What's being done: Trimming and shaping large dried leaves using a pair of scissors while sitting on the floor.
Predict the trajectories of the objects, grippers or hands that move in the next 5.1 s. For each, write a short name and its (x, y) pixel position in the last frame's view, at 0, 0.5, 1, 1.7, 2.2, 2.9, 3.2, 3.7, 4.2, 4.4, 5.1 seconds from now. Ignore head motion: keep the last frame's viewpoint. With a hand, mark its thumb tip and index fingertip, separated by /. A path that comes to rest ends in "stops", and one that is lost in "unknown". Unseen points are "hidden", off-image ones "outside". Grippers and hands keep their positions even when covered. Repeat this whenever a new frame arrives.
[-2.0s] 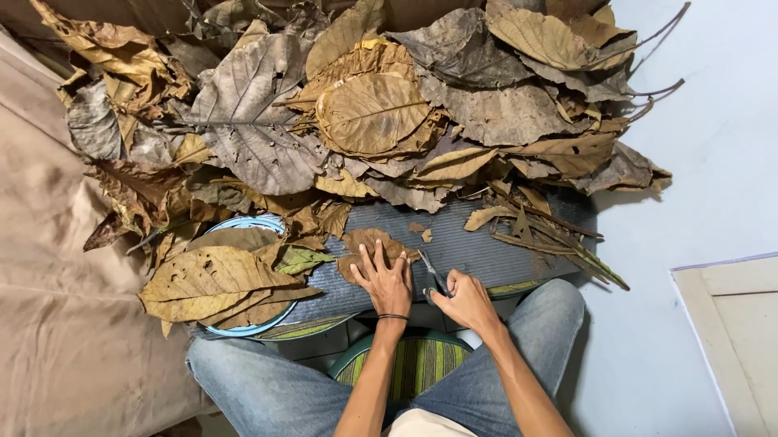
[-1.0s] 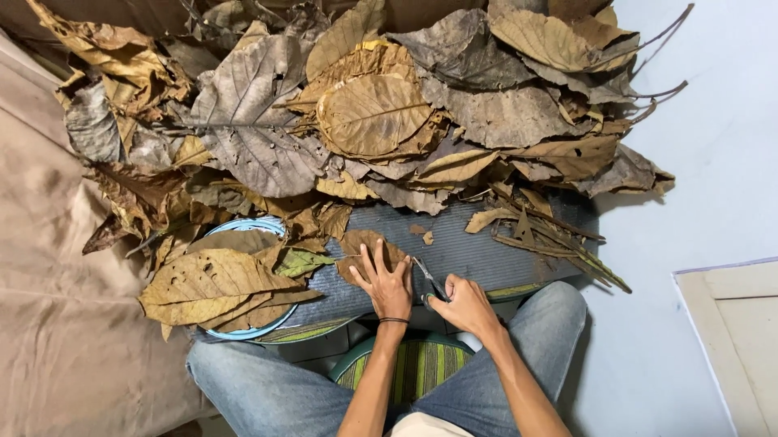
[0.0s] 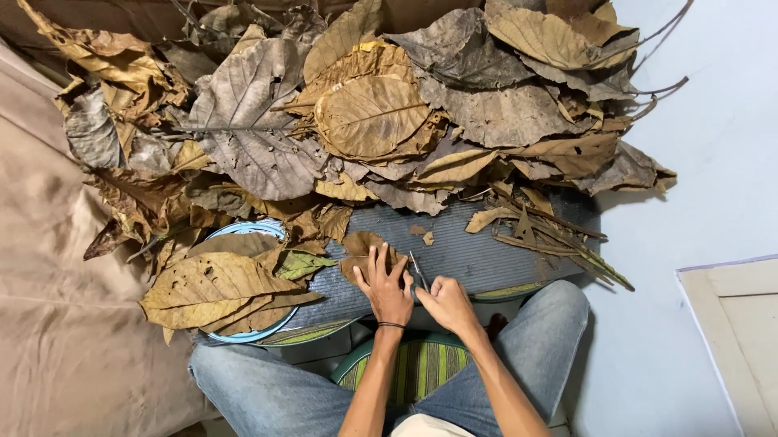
green-handled scissors: (419, 274) (417, 274) (421, 273) (422, 273) (438, 269) stops
small brown dried leaf: (371, 257) (369, 258) (369, 258) (370, 258) (369, 256) (370, 258) (370, 257) (370, 257) (374, 255) (374, 254) (378, 243)
left hand: (406, 268)/(409, 262) (405, 280)/(403, 249) (408, 277)/(407, 252) (406, 275)/(407, 251) (410, 272)/(408, 248) (404, 278)/(393, 248) (405, 278)/(391, 249) (405, 278)/(392, 249) (403, 282)/(397, 251) (398, 277)/(380, 254) (403, 266)/(385, 251)
right hand: (416, 292)/(434, 304) (418, 293)/(431, 303) (422, 289)/(437, 297) (432, 295)/(441, 296) (441, 291)/(459, 292) (444, 267)/(453, 260) (429, 255)/(438, 253) (441, 245)/(443, 249) (531, 223)/(536, 217) (457, 270)/(467, 257) (447, 290)/(463, 275)

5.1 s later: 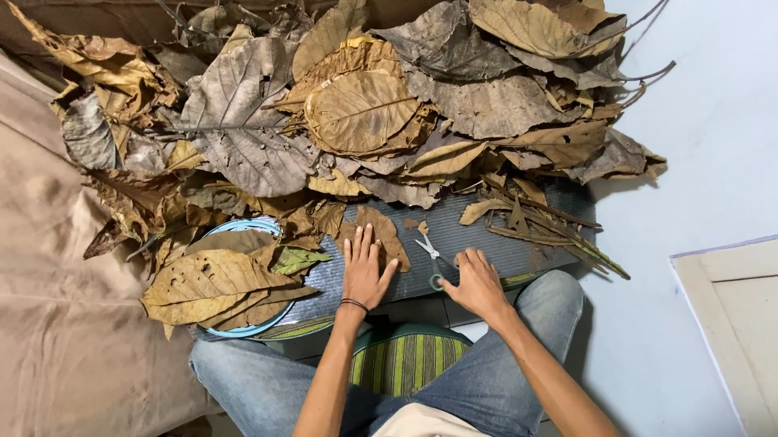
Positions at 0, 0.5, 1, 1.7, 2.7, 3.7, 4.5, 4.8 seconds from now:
green-handled scissors: (435, 256) (429, 278) (430, 283) (419, 283) (415, 281) (422, 284) (417, 281) (414, 279)
left hand: (398, 259)/(380, 245) (395, 259)/(378, 245) (391, 256)/(378, 244) (394, 256)/(378, 243) (382, 252)/(379, 245) (395, 257)/(383, 244) stops
right hand: (443, 282)/(458, 267) (445, 292)/(449, 291) (432, 289)/(443, 299) (425, 302)/(444, 302) (418, 306)/(434, 290) (437, 303)/(448, 301) (420, 309)/(436, 300) (418, 306)/(433, 295)

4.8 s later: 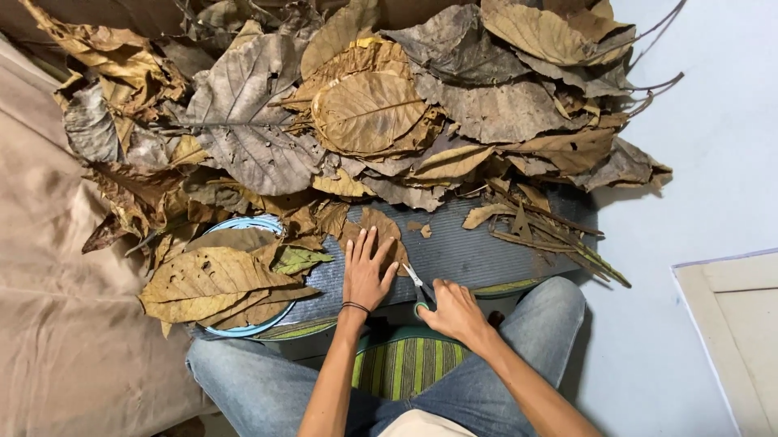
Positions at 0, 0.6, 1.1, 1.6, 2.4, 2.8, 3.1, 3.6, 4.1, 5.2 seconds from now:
green-handled scissors: (418, 283) (419, 287) (417, 283) (416, 279) (408, 273) (405, 271) (403, 269) (400, 265) stops
left hand: (397, 263)/(393, 239) (398, 264)/(386, 239) (394, 260)/(384, 238) (394, 261)/(384, 239) (395, 265)/(381, 237) (395, 265)/(380, 236) (395, 265)/(380, 235) (393, 267)/(380, 235) (392, 268)/(368, 237) (397, 271)/(377, 238)
right hand: (422, 310)/(437, 300) (424, 313)/(444, 306) (421, 307)/(435, 299) (420, 304)/(439, 297) (416, 295)/(436, 289) (413, 294)/(432, 288) (408, 290)/(428, 285) (407, 286)/(424, 282) (415, 284)/(431, 280) (407, 284)/(428, 277)

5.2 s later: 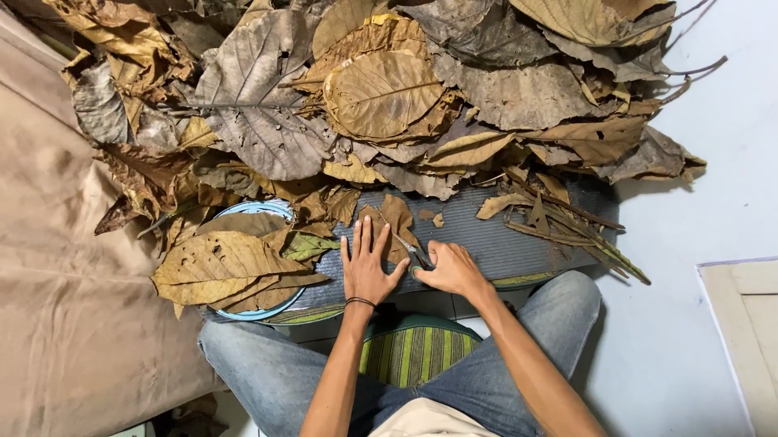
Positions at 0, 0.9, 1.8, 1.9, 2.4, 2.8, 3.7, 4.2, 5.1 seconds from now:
right hand: (418, 274)/(440, 268) (430, 273)/(450, 268) (424, 271)/(442, 268) (426, 264)/(440, 267) (427, 258)/(440, 264) (432, 257)/(442, 270) (422, 259)/(435, 273) (413, 257)/(428, 267) (415, 269)/(430, 268)

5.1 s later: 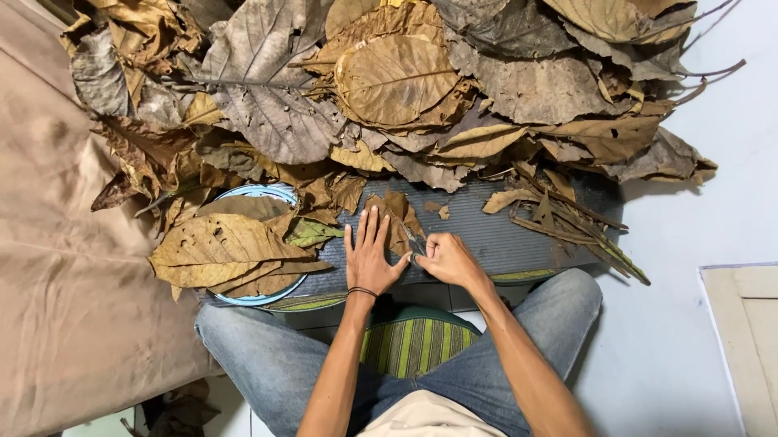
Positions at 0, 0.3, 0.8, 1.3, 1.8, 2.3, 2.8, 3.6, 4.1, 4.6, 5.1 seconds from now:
green-handled scissors: (412, 239) (411, 237) (411, 234) (409, 228) (405, 225) (405, 221) (403, 218) (421, 217) (453, 236) (425, 223) (460, 225)
jagged brown leaf offcut: hidden hidden hidden hidden hidden (403, 200) (403, 200) (418, 196) (438, 204) (440, 203) (458, 207)
right hand: (419, 263)/(435, 263) (421, 260)/(435, 261) (406, 258)/(429, 259) (408, 251)/(431, 252) (406, 248)/(428, 247) (407, 241)/(431, 241) (406, 235)/(427, 234) (416, 231)/(441, 233) (449, 240)/(465, 252) (423, 230)/(436, 240) (456, 229)/(467, 244)

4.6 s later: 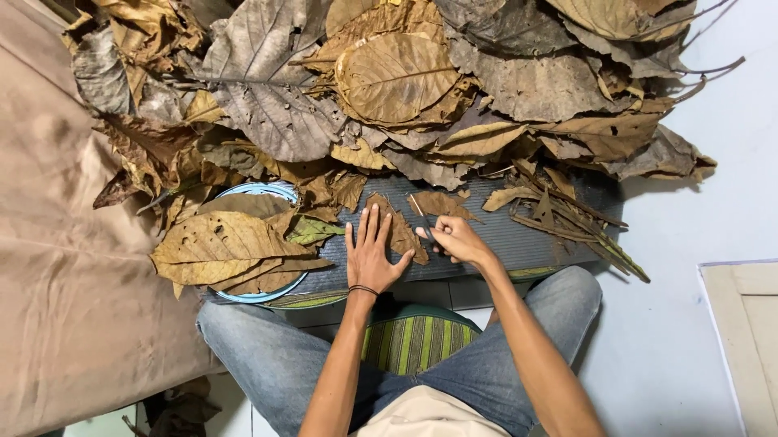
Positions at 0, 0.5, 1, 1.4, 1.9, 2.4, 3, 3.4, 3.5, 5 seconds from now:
green-handled scissors: (427, 223) (461, 226) (446, 281) (451, 270) (449, 266) (452, 264) (444, 259) (435, 255) (435, 256) (428, 255)
jagged brown leaf offcut: (442, 204) (460, 208) stops
right hand: (425, 230)/(438, 241) (458, 230)/(469, 245) (450, 293)/(465, 299) (452, 280)/(469, 284) (452, 276)/(466, 281) (455, 272)/(468, 277) (447, 269)/(461, 271) (442, 259)/(451, 263) (439, 265)/(452, 264) (431, 263)/(446, 264)

